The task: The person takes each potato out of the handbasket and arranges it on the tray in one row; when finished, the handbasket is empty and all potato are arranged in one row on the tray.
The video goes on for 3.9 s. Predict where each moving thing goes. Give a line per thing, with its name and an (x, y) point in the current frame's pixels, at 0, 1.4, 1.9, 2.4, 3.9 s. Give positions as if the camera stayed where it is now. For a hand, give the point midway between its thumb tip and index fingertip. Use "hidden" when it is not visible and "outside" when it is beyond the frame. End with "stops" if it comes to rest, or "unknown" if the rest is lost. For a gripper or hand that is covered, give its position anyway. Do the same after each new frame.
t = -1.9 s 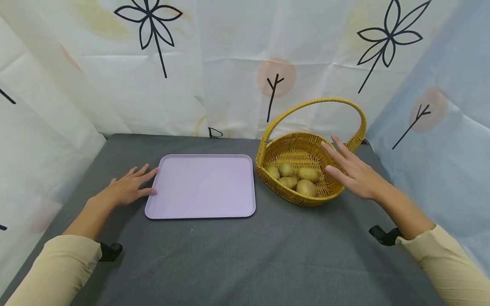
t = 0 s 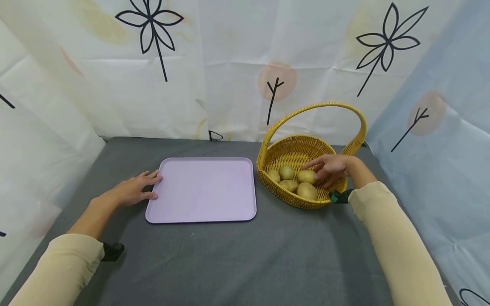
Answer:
oval yellow potato: (307, 177) (308, 172) (289, 181) (242, 191) (167, 209)
right hand: (308, 173) (307, 168) (288, 180) (240, 191) (162, 210)

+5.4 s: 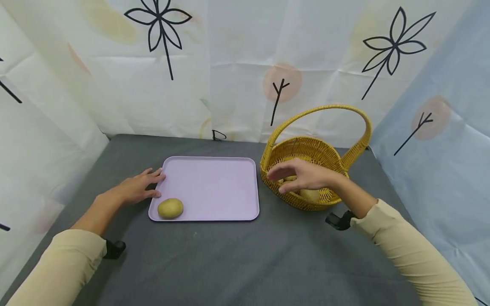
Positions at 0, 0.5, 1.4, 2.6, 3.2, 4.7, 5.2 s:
large oval potato: (310, 195) (310, 195) (310, 195) (311, 189) (299, 181) (209, 207) (196, 208)
right hand: (272, 185) (305, 176) (306, 186) (308, 184) (299, 175) (206, 203) (194, 203)

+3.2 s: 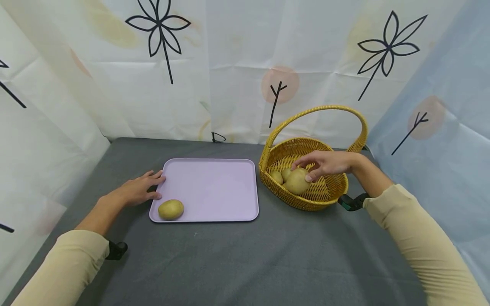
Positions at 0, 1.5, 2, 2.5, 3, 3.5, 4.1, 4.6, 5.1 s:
large oval potato: (297, 181) (209, 208) (196, 208) stops
right hand: (297, 176) (206, 203) (195, 204) (193, 203) (217, 194) (270, 196) (290, 184) (297, 182) (294, 185)

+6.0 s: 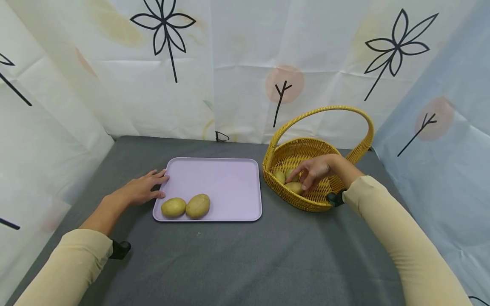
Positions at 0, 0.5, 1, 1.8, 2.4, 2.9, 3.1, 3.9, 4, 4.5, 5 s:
slender brownish potato: (295, 188) (294, 186) (296, 184) (291, 184) (245, 197) (226, 208) (219, 207) stops
right hand: (294, 187) (294, 186) (295, 183) (291, 182) (246, 195) (227, 199) (218, 200) (215, 203) (215, 203) (215, 199) (230, 193)

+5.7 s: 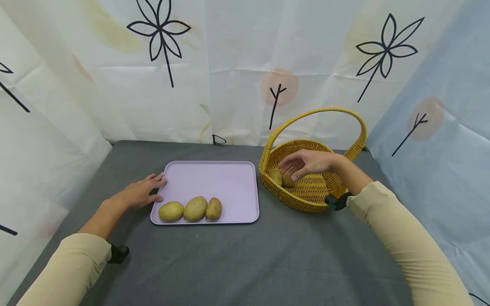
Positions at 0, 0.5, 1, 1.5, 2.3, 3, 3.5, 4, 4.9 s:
small round potato: (289, 179) (289, 179) (289, 179) (287, 178) (291, 173) (289, 176) (265, 186) (246, 200) (229, 211)
right hand: (285, 174) (292, 168) (290, 173) (287, 177) (290, 172) (287, 176) (263, 187) (244, 200) (228, 210)

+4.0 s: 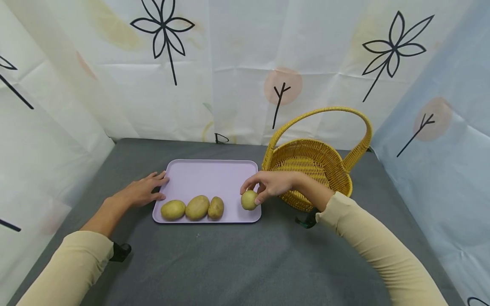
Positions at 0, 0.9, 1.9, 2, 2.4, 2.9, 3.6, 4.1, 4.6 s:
small round potato: (249, 200) (232, 210) stops
right hand: (247, 200) (230, 210) (237, 207) (240, 206) (262, 197) (279, 170) (276, 174) (276, 178) (278, 180)

